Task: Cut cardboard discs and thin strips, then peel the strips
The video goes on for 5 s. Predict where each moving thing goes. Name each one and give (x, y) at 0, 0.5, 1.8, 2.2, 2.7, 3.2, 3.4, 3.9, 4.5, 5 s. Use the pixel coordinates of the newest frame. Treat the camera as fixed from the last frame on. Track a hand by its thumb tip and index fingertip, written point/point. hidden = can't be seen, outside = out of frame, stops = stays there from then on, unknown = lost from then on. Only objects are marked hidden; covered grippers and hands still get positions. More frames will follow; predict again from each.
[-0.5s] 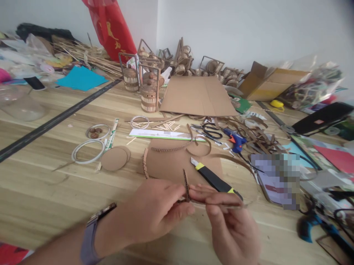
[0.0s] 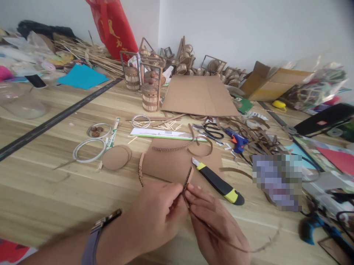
thin corrugated cardboard strip: (185, 191) (185, 193) (185, 191) (183, 189) (185, 193) (187, 202) (182, 217) (157, 233) (195, 183) (182, 185)
left hand: (178, 195)/(174, 211) (178, 198)/(167, 212) (181, 194)/(170, 209) (178, 195)/(175, 211) (176, 201)/(173, 218) (177, 202)/(167, 220) (179, 185)/(170, 204) (168, 169)/(169, 181) (202, 205)/(189, 215) (190, 185)/(180, 192)
right hand: (192, 208)/(187, 210) (200, 202)/(198, 204) (203, 198)/(200, 199) (196, 204)/(194, 209) (196, 205)/(197, 210) (188, 210)/(185, 196) (175, 211)/(172, 217) (164, 238)/(164, 233) (198, 188)/(194, 194) (191, 194)/(188, 198)

